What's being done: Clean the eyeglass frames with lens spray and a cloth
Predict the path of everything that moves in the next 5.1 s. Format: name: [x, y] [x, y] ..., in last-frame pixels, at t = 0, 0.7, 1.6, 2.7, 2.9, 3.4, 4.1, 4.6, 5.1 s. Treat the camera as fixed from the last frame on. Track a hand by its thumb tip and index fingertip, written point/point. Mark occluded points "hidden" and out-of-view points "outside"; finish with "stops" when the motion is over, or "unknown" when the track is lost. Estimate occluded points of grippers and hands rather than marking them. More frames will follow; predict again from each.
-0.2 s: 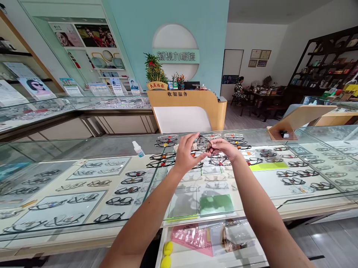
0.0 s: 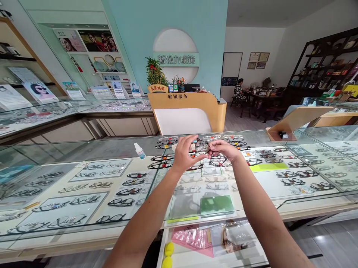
dark brown eyeglasses: [208, 150] [213, 115] [197, 100] [195, 105] [195, 104] [199, 101] stops
beige cleaning cloth: [176, 149] [172, 116] [166, 112] [166, 112] [166, 112] [168, 113] stops
left hand: [208, 156]/[199, 137] [202, 127]/[186, 95] [191, 109]/[171, 92] [191, 110]/[174, 93] [191, 110]/[174, 93] [190, 111]/[176, 98] [192, 111]/[178, 96] [194, 111]/[174, 91] [193, 110]/[175, 92]
right hand: [209, 149]/[212, 153] [237, 99]/[221, 110] [210, 111]/[218, 90] [207, 115]/[212, 108] [208, 114]/[213, 106] [211, 110]/[220, 93] [211, 111]/[219, 88] [211, 111]/[217, 93] [221, 103]/[222, 94]

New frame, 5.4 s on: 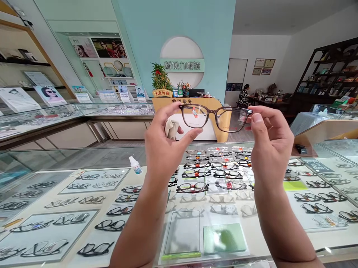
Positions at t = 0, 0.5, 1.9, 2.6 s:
dark brown eyeglasses: [214, 118] [217, 119] [214, 120] [223, 117]
beige cleaning cloth: [172, 130] [174, 131] [170, 134] [200, 163]
left hand: [204, 129]/[181, 104] [206, 131]/[183, 104] [210, 131]/[179, 109] [201, 111]/[212, 125]
right hand: [257, 118]/[248, 110] [255, 112]/[247, 114] [246, 113]/[241, 119] [226, 130]/[224, 123]

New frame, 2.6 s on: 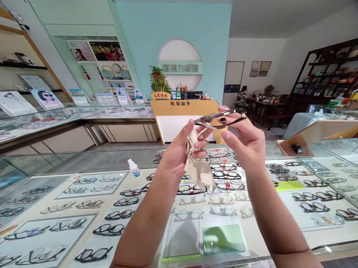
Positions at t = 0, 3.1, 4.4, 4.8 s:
black eyeglasses: hidden [171, 154] [206, 163] [204, 166]
beige cleaning cloth: [198, 164] outside [188, 177] [190, 175]
right hand: [221, 132]/[220, 125] [174, 157]/[177, 155] [211, 163]/[207, 165] [208, 166]/[209, 166]

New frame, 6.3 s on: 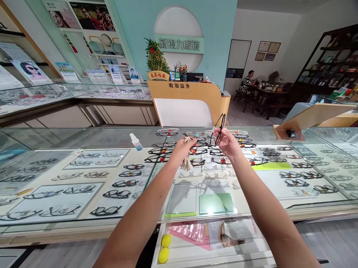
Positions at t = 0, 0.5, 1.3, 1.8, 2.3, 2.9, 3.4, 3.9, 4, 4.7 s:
black eyeglasses: [220, 130] [207, 136] [199, 141] [213, 133] [220, 134] [221, 135] [219, 135] [219, 135] [219, 135] [212, 138]
beige cleaning cloth: [187, 155] [189, 156] [187, 156] [174, 147] [155, 145] [152, 147] [164, 147] [180, 147] [181, 147] [186, 153]
small white lens spray bottle: [136, 142] [136, 142] [136, 142] [136, 142] [136, 142] [131, 135] [152, 135] [177, 134] [177, 134] [186, 139]
left hand: [200, 139]/[195, 142] [200, 135]/[198, 141] [187, 124]/[195, 131] [162, 119]/[166, 123] [130, 129]/[136, 133] [138, 131]/[132, 132] unknown
right hand: [222, 130]/[223, 132] [209, 137]/[213, 139] [203, 145]/[206, 146] [214, 137]/[216, 138] [222, 134]/[223, 133] [223, 136]/[223, 132] [221, 136]/[220, 133] [221, 137]/[221, 134] [221, 137]/[221, 134] [213, 140]/[213, 138]

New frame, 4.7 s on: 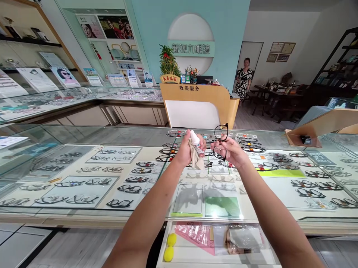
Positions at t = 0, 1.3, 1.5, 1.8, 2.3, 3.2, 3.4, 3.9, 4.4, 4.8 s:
beige cleaning cloth: [195, 155] [202, 149] [181, 147] hidden hidden [178, 137] [199, 153] [202, 158] [207, 158] [216, 154]
small white lens spray bottle: [195, 141] [207, 150] [177, 128] hidden hidden [153, 141] stops
left hand: [188, 126]/[199, 145] [211, 145]/[203, 153] [184, 129]/[178, 131] unknown
right hand: [222, 143]/[222, 141] [221, 139]/[220, 139] [222, 139]/[221, 137] [221, 139]/[221, 138] [222, 139]/[221, 138] [222, 139]/[221, 138] [222, 139]/[221, 138] [218, 141]/[218, 141] [212, 146]/[219, 144] [217, 142]/[223, 140]

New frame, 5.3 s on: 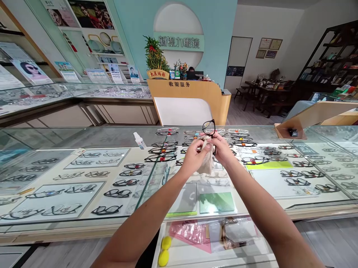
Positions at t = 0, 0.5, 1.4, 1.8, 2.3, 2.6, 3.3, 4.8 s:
black eyeglasses: [210, 136] [208, 137] [208, 136] [204, 137] [209, 136] [206, 137] [205, 144] [205, 150]
beige cleaning cloth: [206, 156] [205, 158] [207, 155] [207, 155] [204, 156] [204, 156] [194, 149] [196, 151]
left hand: [213, 144]/[205, 151] [216, 148]/[210, 147] [218, 152]/[211, 146] [208, 140]/[206, 143] [214, 151]/[211, 147] [211, 144]/[207, 143] [193, 131]/[196, 139] [206, 145]/[198, 141]
right hand: [207, 140]/[208, 136] [206, 139]/[207, 137] [208, 135]/[209, 138] [206, 137]/[207, 141] [210, 135]/[210, 138] [206, 137]/[206, 140] [204, 143]/[207, 147] [204, 149]/[203, 150]

